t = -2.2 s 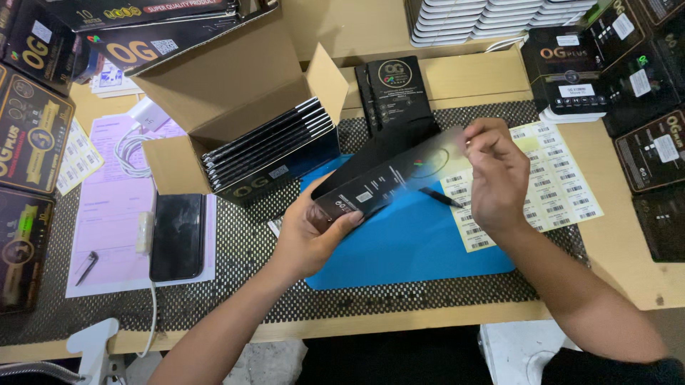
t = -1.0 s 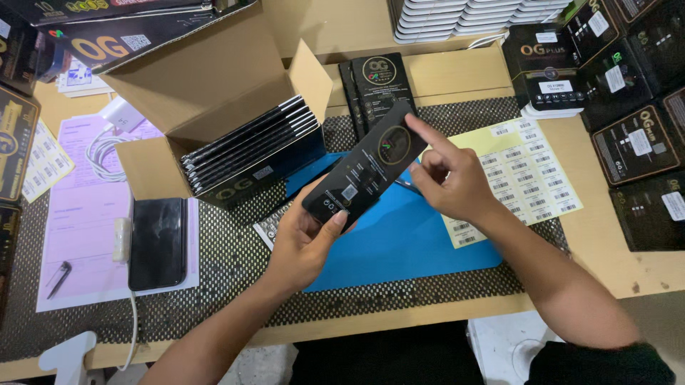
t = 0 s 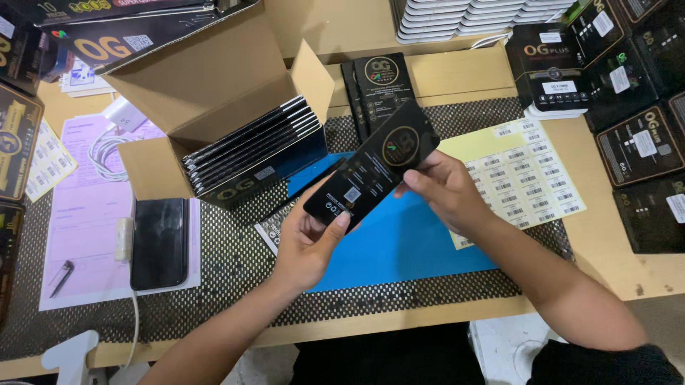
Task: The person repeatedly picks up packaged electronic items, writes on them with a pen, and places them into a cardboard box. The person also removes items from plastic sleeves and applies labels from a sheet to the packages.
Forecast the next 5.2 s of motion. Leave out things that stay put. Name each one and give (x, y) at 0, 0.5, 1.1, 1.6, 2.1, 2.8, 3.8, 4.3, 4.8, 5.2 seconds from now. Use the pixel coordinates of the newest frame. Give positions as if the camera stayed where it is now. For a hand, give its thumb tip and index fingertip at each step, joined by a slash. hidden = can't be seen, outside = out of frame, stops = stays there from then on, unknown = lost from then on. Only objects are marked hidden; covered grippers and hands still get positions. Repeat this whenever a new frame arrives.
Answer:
phone display panel with flex cable: (371, 167) (367, 170) (366, 168) (364, 171) (396, 200) (370, 217) (344, 207) stops
left hand: (345, 216)/(336, 176) (336, 211)/(330, 174) (331, 210)/(326, 176) (327, 208)/(320, 171) (335, 218)/(361, 204) (354, 226)/(369, 198) (350, 222)/(342, 190) (350, 222)/(341, 187) (348, 226)/(340, 193) (342, 221)/(341, 186)
right hand: (409, 176)/(395, 158) (433, 139)/(423, 148) (433, 152)/(420, 146) (418, 184)/(419, 148) (429, 187)/(439, 169) (441, 156)/(421, 157) (517, 129)/(516, 128) (518, 131)/(522, 126) (510, 129)/(509, 126) (505, 132)/(515, 126)

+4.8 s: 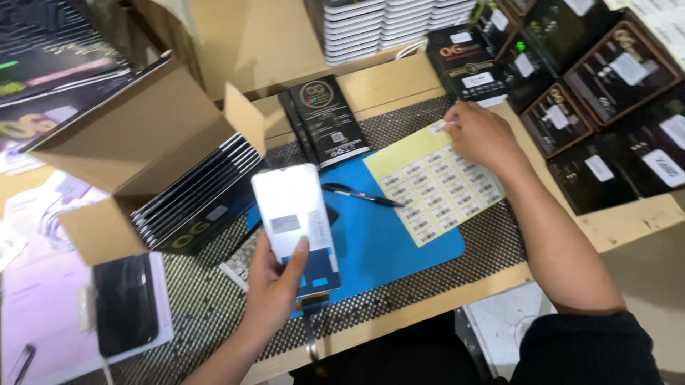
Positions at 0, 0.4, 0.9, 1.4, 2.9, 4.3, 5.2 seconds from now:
phone display panel with flex cable: (296, 230) (295, 229) (274, 211) (287, 217) (298, 217) (314, 251) (321, 243)
black ballpoint pen: (363, 196) (363, 196) (363, 196) (363, 196) (363, 196) (363, 196) (414, 199)
small white barcode label: hidden hidden hidden hidden (339, 199) (304, 232) (302, 224)
left hand: (305, 245)/(295, 214) (294, 242)/(291, 208) (286, 224)/(278, 209) (293, 225)/(287, 208) (306, 229)/(299, 211) (290, 228)/(293, 202) (288, 227)/(292, 208)
right hand: (448, 125)/(448, 123) (443, 130)/(452, 122) (241, 312)/(260, 320) (281, 285)/(309, 283) (355, 199)/(356, 189) (341, 206)/(332, 190) (361, 216)/(372, 209)

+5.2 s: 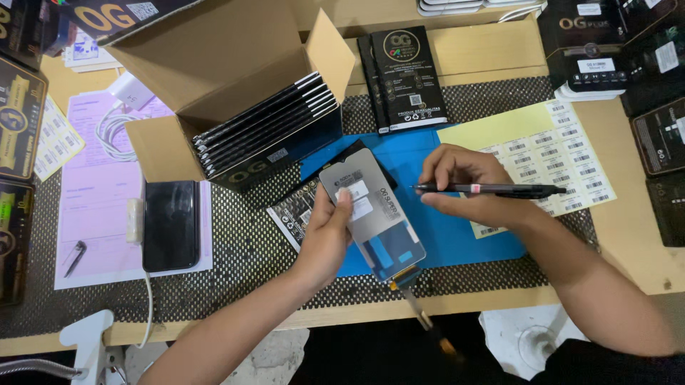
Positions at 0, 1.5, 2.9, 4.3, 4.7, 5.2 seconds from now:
phone display panel with flex cable: (372, 215) (392, 222) (391, 220) (388, 230) (418, 202) (466, 110)
black OG plastic sleeve: (305, 205) (305, 205) (305, 205) (305, 205) (325, 188) (344, 193)
black ballpoint pen: (489, 189) (425, 193) (422, 197) (421, 186) stops
small white barcode label: (356, 190) (373, 207) (373, 207) (378, 201) (415, 176) (493, 85)
left hand: (343, 191)/(347, 172) (370, 214)/(365, 192) (373, 214)/(368, 191) (366, 200)/(377, 185) (365, 198)/(353, 158) (372, 212)/(353, 156)
right hand: (424, 195)/(439, 190) (380, 191)/(400, 204) (379, 193)/(400, 206) (412, 193)/(394, 147) (427, 181)/(429, 125) (506, 108)/(541, 73)

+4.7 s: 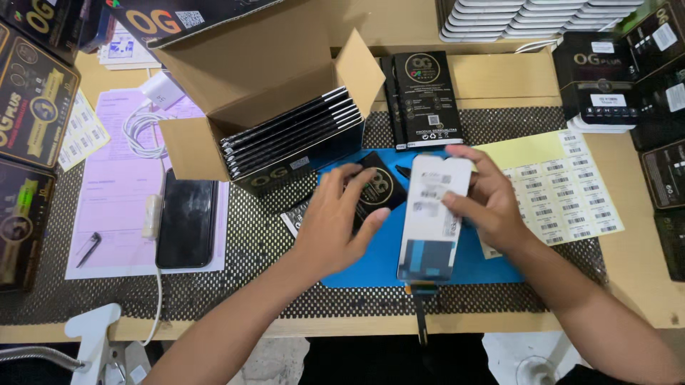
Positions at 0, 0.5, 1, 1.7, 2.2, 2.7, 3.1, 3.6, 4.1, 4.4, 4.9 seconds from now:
phone display panel with flex cable: (433, 219) (485, 134) (470, 144) hidden hidden hidden hidden hidden hidden hidden hidden
black OG plastic sleeve: (353, 198) (365, 199) (373, 197) (381, 188) (291, 190) (299, 101) (309, 99) (308, 107) (310, 104) (308, 120) hidden
small white barcode label: (432, 194) (512, 113) (487, 129) hidden hidden hidden hidden hidden hidden hidden hidden
black OG plastic sleeve: (428, 98) (428, 98) (428, 98) (428, 98) (428, 98) (428, 98) (428, 98) (431, 102) (440, 103) (440, 106) (456, 102)
left hand: (385, 211)/(375, 172) (390, 225)/(376, 170) (402, 225)/(382, 157) (401, 220)/(398, 165) (273, 189)/(255, 187) (276, 128)/(252, 112) (303, 138)/(274, 97) (244, 128)/(274, 108) (263, 135)/(280, 117) (244, 134)/(278, 117) (327, 169)/(304, 132)
right hand: (445, 199)/(448, 145) (524, 135)/(559, 104) (501, 154)/(541, 117) (425, 202)/(425, 184) (462, 160)/(475, 133) (432, 162)/(436, 128) (433, 159)/(436, 128) (443, 153)/(442, 135) (448, 143)/(449, 132) (449, 146)/(450, 133) (480, 145)/(483, 124)

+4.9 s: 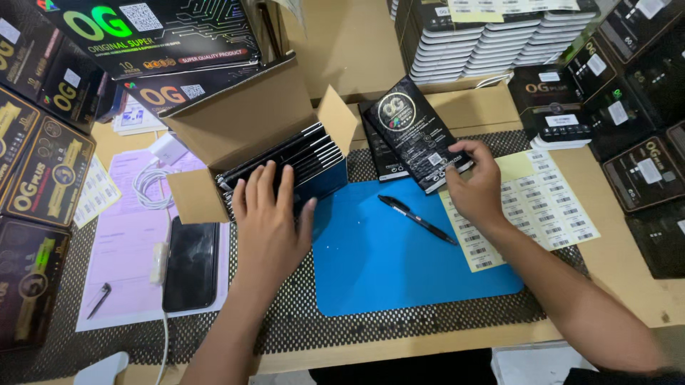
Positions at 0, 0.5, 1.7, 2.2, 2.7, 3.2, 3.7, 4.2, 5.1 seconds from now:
black OG plastic sleeve: (418, 134) (359, 241) (370, 235) (377, 215) (347, 228) stops
phone display panel with flex cable: hidden hidden hidden (447, 166) (427, 241) (371, 208) (403, 188) (402, 188) (390, 194)
left hand: (312, 201)/(290, 171) (389, 289)/(311, 195) (372, 253)/(401, 229) (373, 252)/(373, 204) (391, 264)/(399, 231) (359, 237)/(372, 225) (399, 269)/(406, 275) (381, 267)/(400, 287) (397, 265)/(404, 259)
right hand: (450, 168)/(450, 150) (416, 275)/(419, 276) (410, 245)/(411, 247) (518, 144)/(488, 155) (456, 181)/(448, 208) (396, 262)/(382, 243) (414, 252)/(406, 241) (418, 253)/(406, 234) (405, 252)/(393, 232)

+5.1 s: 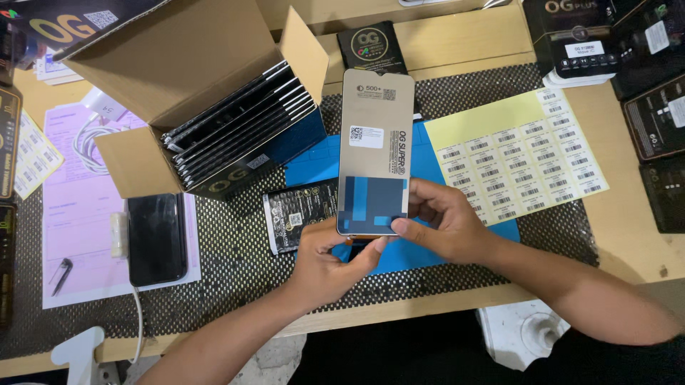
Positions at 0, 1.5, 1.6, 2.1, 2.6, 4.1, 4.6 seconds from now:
phone display panel with flex cable: (376, 153) (416, 105) (405, 116) (372, 161) (364, 196) (398, 169) (329, 120)
left hand: (383, 238)/(391, 231) (383, 250)/(386, 246) (380, 250)/(382, 243) (378, 245)/(394, 243) (386, 251)/(387, 247) (377, 245)/(367, 187) (336, 207)/(325, 184)
right hand: (394, 221)/(380, 197) (423, 176)/(418, 167) (419, 187)/(412, 171) (400, 219)/(378, 206) (394, 244)/(382, 234) (468, 134)/(473, 127) (433, 231)/(431, 237)

